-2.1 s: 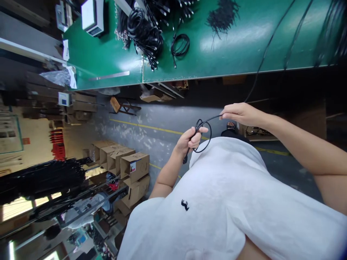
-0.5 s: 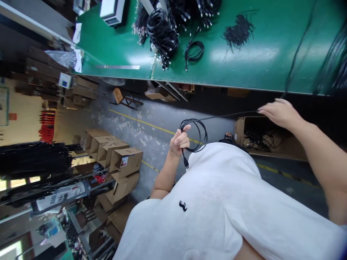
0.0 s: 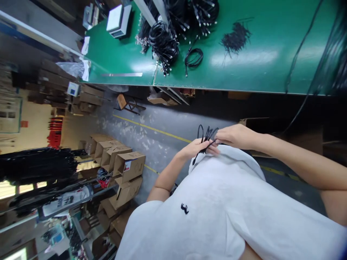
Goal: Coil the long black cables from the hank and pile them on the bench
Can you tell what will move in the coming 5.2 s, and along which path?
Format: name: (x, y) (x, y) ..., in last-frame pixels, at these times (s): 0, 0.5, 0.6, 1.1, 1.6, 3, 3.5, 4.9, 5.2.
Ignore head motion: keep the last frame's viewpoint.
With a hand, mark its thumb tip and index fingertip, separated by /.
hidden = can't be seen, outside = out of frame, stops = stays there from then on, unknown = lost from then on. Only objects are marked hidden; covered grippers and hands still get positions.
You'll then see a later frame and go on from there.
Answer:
black cable with plugs: (207, 139) (182, 133) (191, 134) (185, 131) (216, 143) (210, 154) (198, 138) (215, 97) (219, 99)
left hand: (210, 141)/(215, 145) (179, 127)/(183, 121) (201, 132)/(205, 131) (164, 128)/(172, 125) (212, 149)/(214, 155) (215, 157)/(215, 161) (183, 130)/(183, 141) unknown
right hand: (216, 142)/(220, 144) (246, 141)/(250, 143) (225, 152)/(229, 152) (253, 125)/(258, 130) (228, 131)/(234, 135) unknown

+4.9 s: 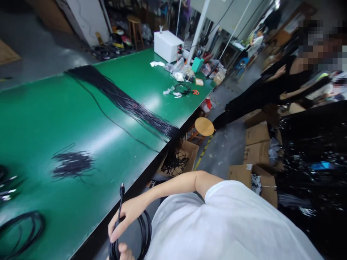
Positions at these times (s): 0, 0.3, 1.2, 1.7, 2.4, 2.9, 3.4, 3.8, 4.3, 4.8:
black cable with plugs: (132, 235) (138, 228) (88, 244) (100, 204) outside outside outside outside (111, 235) (111, 231)
black twist tie: hidden hidden (103, 153) (120, 207) outside hidden hidden hidden hidden hidden
right hand: (111, 241)/(114, 242) (123, 227)/(125, 226) (107, 152)/(108, 152) (120, 204)/(124, 204) outside outside outside (108, 247)/(109, 247) (112, 239)/(113, 237) (121, 244)/(122, 241)

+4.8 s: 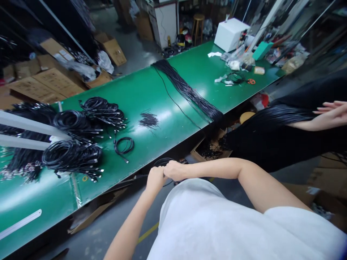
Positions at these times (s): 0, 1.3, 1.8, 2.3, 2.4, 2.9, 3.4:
black cable with plugs: (164, 165) (170, 173) (165, 152) (160, 156) (154, 154) (127, 137) (124, 152)
left hand: (168, 172)/(168, 172) (172, 168)/(174, 166) (166, 155)/(167, 157) (149, 157)/(152, 157) (143, 158)/(146, 157) (118, 147)/(124, 144) (121, 159)/(116, 154)
right hand: (168, 174)/(168, 174) (170, 166)/(171, 166) (167, 155)/(173, 158) unknown

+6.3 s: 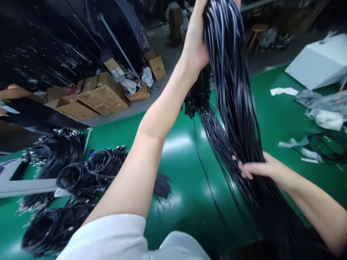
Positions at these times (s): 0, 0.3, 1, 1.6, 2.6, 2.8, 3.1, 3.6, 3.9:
black cable hank with plastic band: (236, 108) (215, 131) (215, 143) (223, 157) (227, 162) (224, 162) (220, 158) (207, 156) (219, 172)
left hand: (191, 58)/(222, 39) (191, 62)/(198, 64) (206, 123)/(203, 120) (207, 122)/(205, 120) (209, 145)/(205, 148) (210, 146)/(208, 149) unknown
right hand: (240, 169)/(237, 167) (199, 95)/(199, 98) (192, 102)/(194, 99) (204, 138)/(208, 123) (275, 237)/(287, 224) (262, 231)/(277, 211) (268, 228)/(270, 217) (244, 191)/(244, 181) (255, 230)/(261, 219)

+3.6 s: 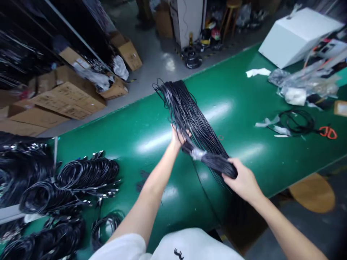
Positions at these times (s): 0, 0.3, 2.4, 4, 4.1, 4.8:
black cable hank with plastic band: (190, 148) (203, 161) (197, 119) (199, 119) (199, 118) (186, 115)
left hand: (176, 121)/(185, 127) (177, 155)/(189, 156) (197, 124)/(199, 118) (195, 120)/(203, 116) (195, 120)/(204, 116) (192, 121)/(201, 114)
right hand: (226, 175)/(226, 165) (237, 207)/(241, 196) (192, 66)/(189, 69) (190, 72)/(189, 69) (189, 73)/(187, 70) (171, 89)/(170, 96)

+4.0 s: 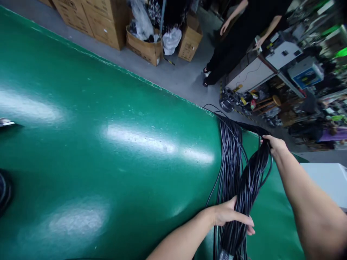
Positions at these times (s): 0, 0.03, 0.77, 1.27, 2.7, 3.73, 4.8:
black cable hank with plastic band: (243, 206) (243, 203) (242, 197) (240, 192) (238, 178) (208, 200) (193, 247)
left hand: (259, 229)/(254, 210) (258, 227)/(255, 213) (258, 231)/(261, 213) (257, 227)/(256, 215) (246, 207)/(242, 201) (214, 191)/(214, 189) (208, 227)/(201, 233)
right hand: (265, 132)/(271, 130) (261, 131)/(267, 129) (244, 137)/(226, 136) (249, 119)/(246, 119) (247, 115)/(251, 111) (244, 235)/(238, 229) unknown

